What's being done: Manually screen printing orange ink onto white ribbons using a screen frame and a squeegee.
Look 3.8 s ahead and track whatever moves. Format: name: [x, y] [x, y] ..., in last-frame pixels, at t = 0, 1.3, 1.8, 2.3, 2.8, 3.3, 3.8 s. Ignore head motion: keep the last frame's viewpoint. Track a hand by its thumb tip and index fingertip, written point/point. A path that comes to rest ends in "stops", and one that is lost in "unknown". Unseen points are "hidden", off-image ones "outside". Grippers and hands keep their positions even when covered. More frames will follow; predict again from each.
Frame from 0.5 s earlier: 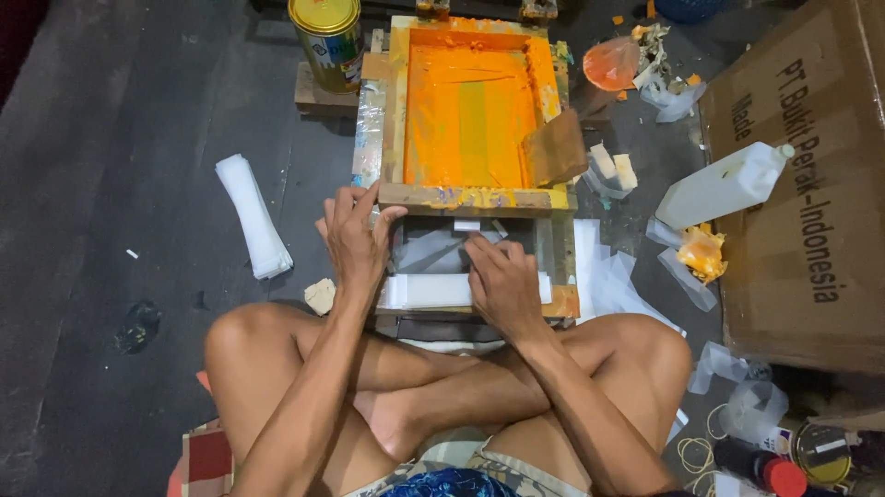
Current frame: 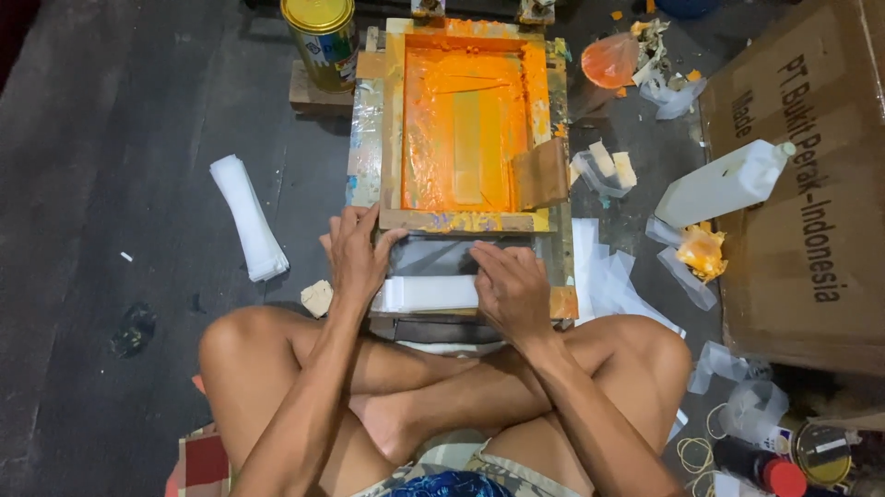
wooden squeegee: [541, 174] [464, 172] [466, 167] [464, 106] [466, 184] [462, 77] [459, 185]
left hand: [404, 229]/[382, 205] [405, 153]/[384, 135] [405, 155]/[382, 137] [407, 157]/[384, 139] [408, 154]/[386, 136] stops
right hand: [484, 267]/[471, 254] [488, 205]/[471, 190] [481, 207]/[462, 199] [482, 136]/[463, 124] [499, 217]/[473, 202] [475, 109]/[463, 97] [496, 213]/[471, 203]

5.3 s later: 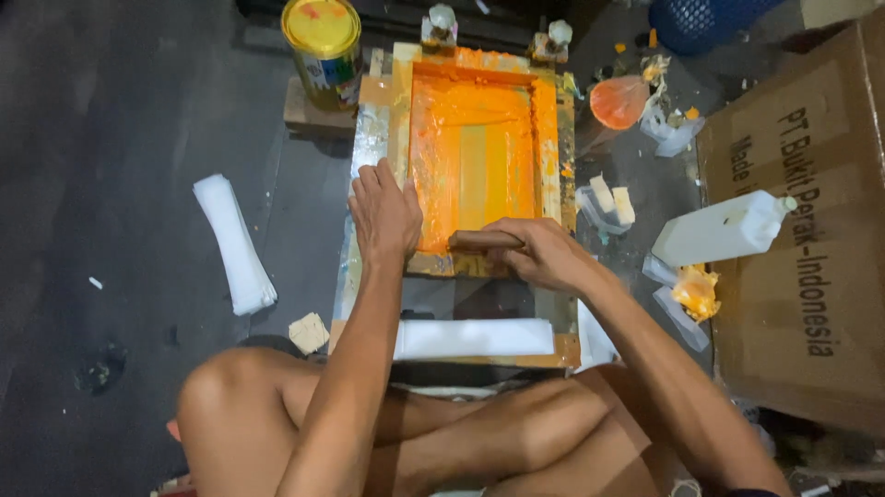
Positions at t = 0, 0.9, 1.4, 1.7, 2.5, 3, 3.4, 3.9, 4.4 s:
wooden squeegee: [484, 242] [479, 246] [476, 144] [474, 158] [480, 239] [476, 154] [480, 246] [479, 219] [475, 168]
right hand: [504, 254]/[472, 241] [498, 255]/[473, 243] [489, 159]/[471, 142] [492, 168]/[470, 152] [504, 249]/[474, 235] [491, 164]/[471, 152] [493, 253]/[470, 242] [499, 231]/[469, 218] [489, 178]/[471, 165]

